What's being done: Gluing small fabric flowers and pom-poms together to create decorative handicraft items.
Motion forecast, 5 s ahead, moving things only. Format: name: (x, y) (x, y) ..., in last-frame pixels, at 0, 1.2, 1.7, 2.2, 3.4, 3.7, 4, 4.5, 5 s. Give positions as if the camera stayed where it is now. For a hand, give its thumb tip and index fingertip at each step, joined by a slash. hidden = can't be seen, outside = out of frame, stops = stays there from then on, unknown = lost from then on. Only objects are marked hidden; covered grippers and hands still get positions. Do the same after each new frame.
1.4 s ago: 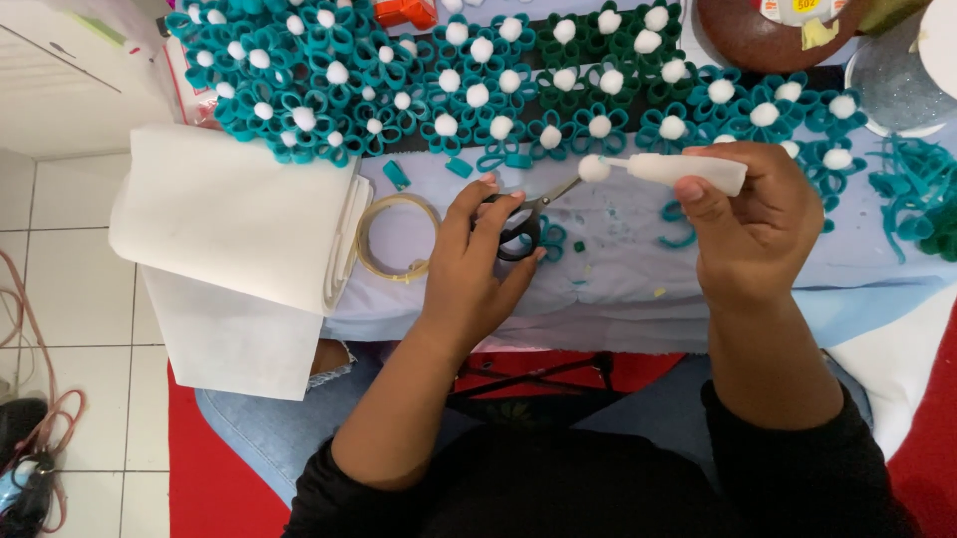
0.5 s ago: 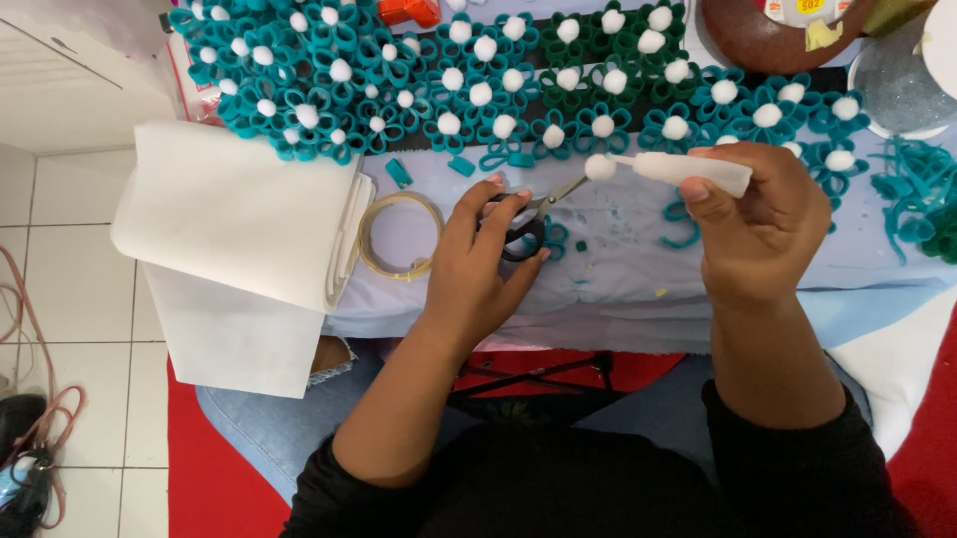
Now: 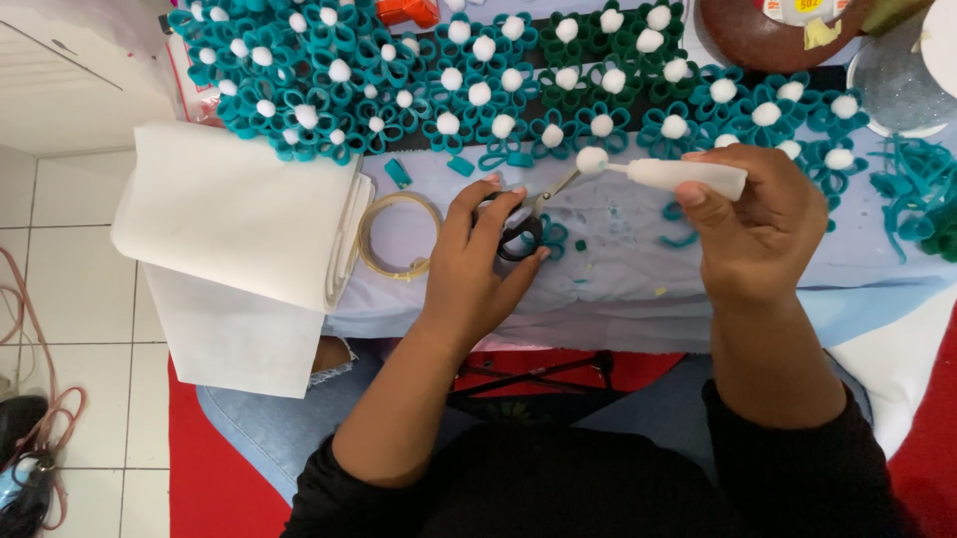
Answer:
small white glue bottle: (685, 176) (716, 133) (602, 162) (583, 169) (582, 177) stops
black-handled scissors: (535, 205) (537, 207) (535, 207) (531, 205) (651, 213) (613, 225) stops
white pom-pom: (591, 160) (590, 159) (578, 148) (562, 140) (564, 211) (540, 233) stops
left hand: (541, 252)/(519, 192) (544, 256)/(521, 194) (552, 247)/(519, 190) (551, 251)/(517, 188) (502, 235)/(506, 199) (502, 232)/(524, 213) (506, 234)/(530, 223) (512, 235)/(533, 230) (519, 232)/(535, 235)
right hand: (680, 186)/(703, 166) (723, 155)/(750, 126) (609, 186)/(617, 178) (583, 196)/(602, 178) (649, 236)/(637, 197) (615, 243)/(601, 215) stops

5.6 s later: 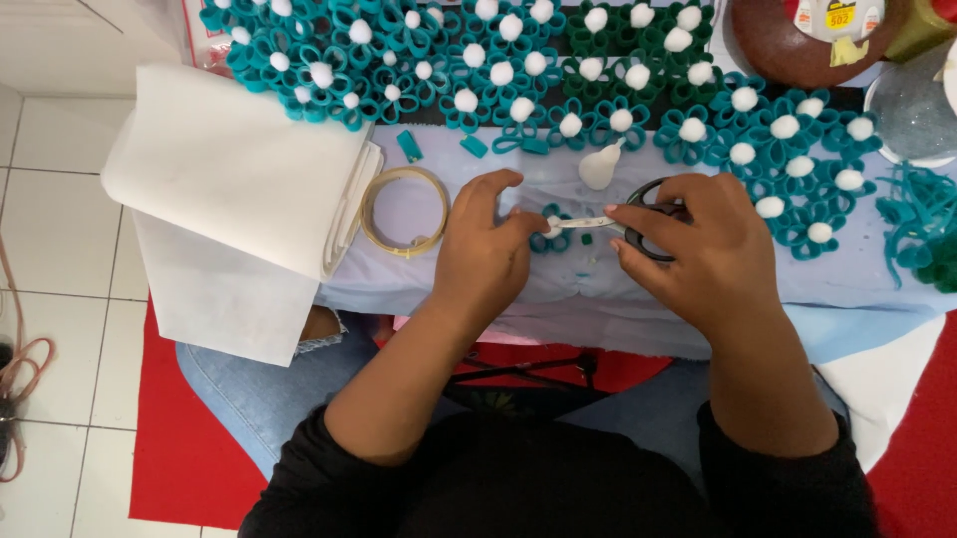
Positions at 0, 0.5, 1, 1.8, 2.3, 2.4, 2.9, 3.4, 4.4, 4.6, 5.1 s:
black-handled scissors: (622, 221) (622, 222) (625, 221) (671, 211) (771, 186) (694, 216) (623, 225) (798, 143) (903, 185) (853, 199) (651, 257)
left hand: (527, 219)/(540, 227) (535, 234)/(549, 225) (530, 229)/(544, 225) (536, 241)/(549, 202) (525, 257)/(566, 190) (520, 248)/(550, 182) (510, 231)/(539, 185) (470, 209)/(486, 185) (457, 204)/(459, 190) (440, 171)/(439, 144) (457, 176)/(433, 149)
right hand: (620, 240)/(616, 210) (652, 245)/(628, 205) (654, 255)/(637, 200) (696, 241)/(685, 185) (755, 212)/(782, 137) (699, 255)/(685, 188) (652, 274)/(632, 208) (766, 165)/(804, 112) (894, 209)/(878, 176) (836, 223)/(841, 184) (640, 276)/(662, 242)

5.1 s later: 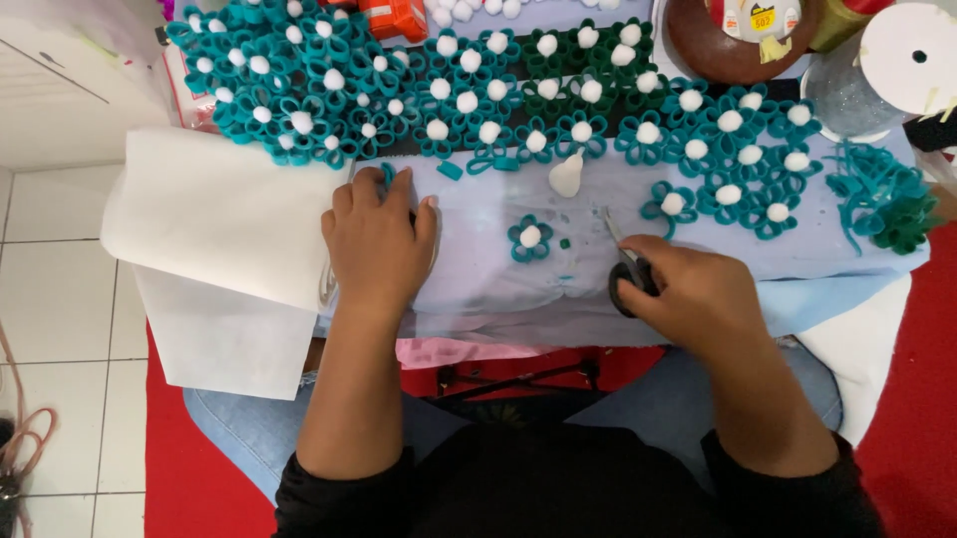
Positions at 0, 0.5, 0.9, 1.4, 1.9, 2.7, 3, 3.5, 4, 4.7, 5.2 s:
black-handled scissors: (624, 257) (607, 245) stops
right hand: (615, 276)/(631, 241) (627, 260)/(636, 234) (659, 242)/(667, 231) (681, 228)/(687, 237) (677, 224)/(685, 234) (675, 238)/(687, 215) (673, 237)/(693, 192) (667, 228)/(668, 185) (665, 238)/(688, 180) (896, 208)/(908, 190) (784, 220)/(813, 205)

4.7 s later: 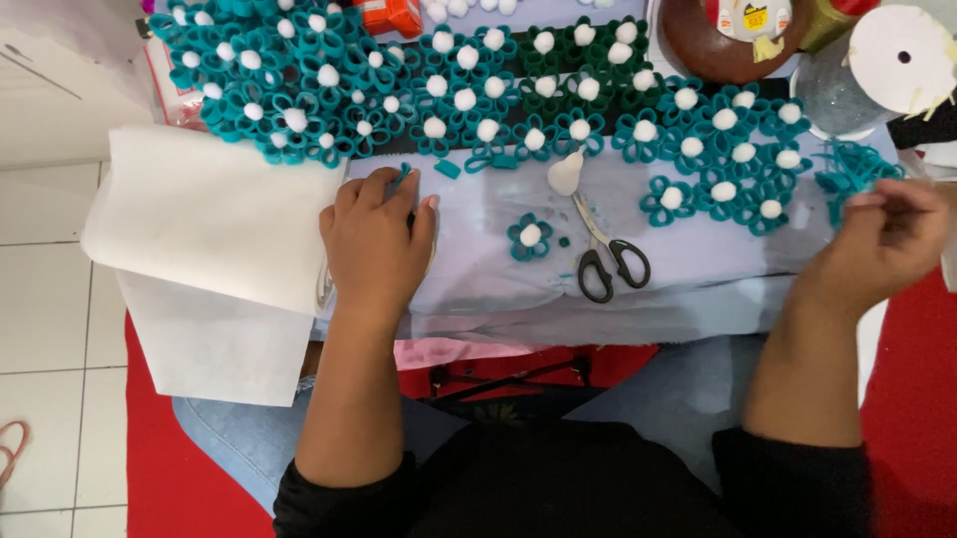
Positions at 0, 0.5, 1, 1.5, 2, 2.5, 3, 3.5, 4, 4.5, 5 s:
teal flower with white center: (770, 209) (770, 209) (776, 209) (821, 100) (714, 92) (686, 96) (677, 103) (675, 104) (672, 105) (665, 105) (645, 92)
right hand: (873, 205)/(886, 189) (768, 218)/(795, 203) (765, 217)/(784, 210) (819, 108)/(841, 93) (711, 107)/(720, 86) (688, 105)/(693, 88) (679, 107)/(686, 89) (763, 99)/(759, 62) (691, 111)/(691, 86) (669, 108)/(681, 97) (645, 92)/(657, 81)

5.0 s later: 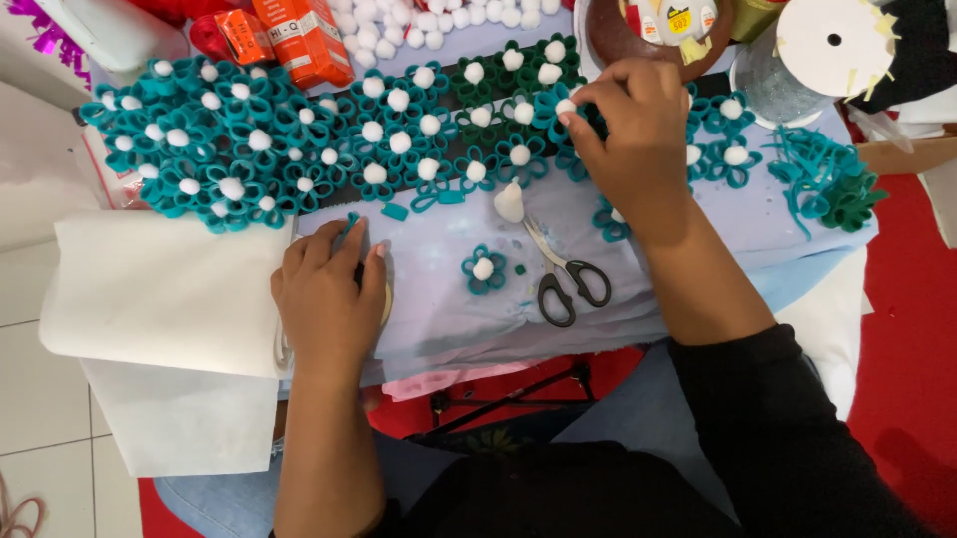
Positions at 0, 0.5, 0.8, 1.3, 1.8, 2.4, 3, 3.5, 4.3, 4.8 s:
teal flower with white center: (565, 111) (561, 113) (597, 84) (568, 108) (562, 122) stops
right hand: (563, 112)/(572, 100) (564, 119)/(571, 104) (605, 93)/(607, 77) (566, 113)/(576, 98) (560, 125)/(570, 111) (599, 104)/(585, 81) (656, 95)/(652, 79) (644, 121)/(642, 108) (630, 99)/(637, 85) (680, 102)/(677, 85)

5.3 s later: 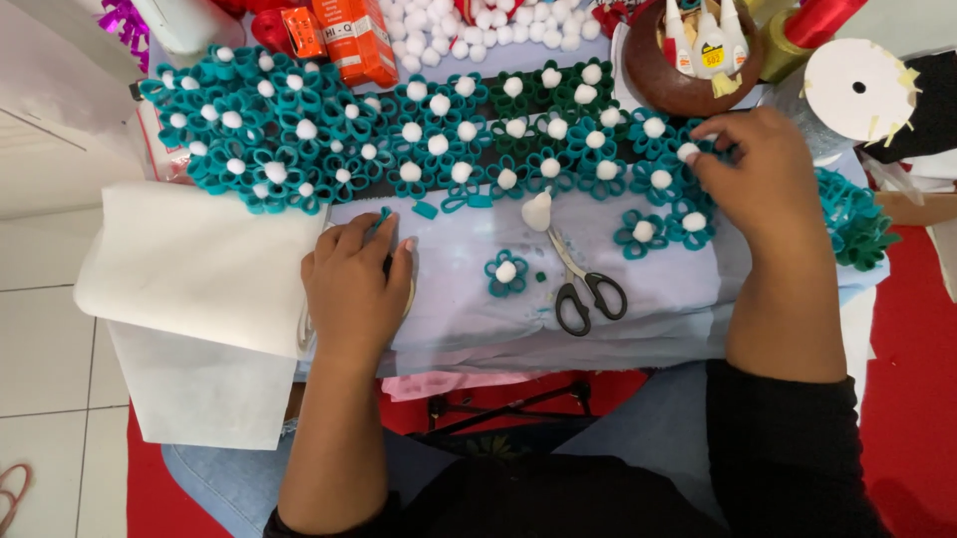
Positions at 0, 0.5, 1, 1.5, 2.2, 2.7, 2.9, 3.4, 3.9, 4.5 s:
teal flower with white center: (643, 232) (641, 233) (662, 182) (650, 142) (640, 146) stops
right hand: (694, 160)/(700, 136) (644, 246)/(637, 223) (676, 191)/(660, 171) (650, 142)/(638, 128) (642, 154)/(639, 130) (764, 115)/(758, 96) (705, 149)/(692, 143) (686, 152)/(670, 145) (689, 143)/(672, 141) (699, 145)/(676, 151)

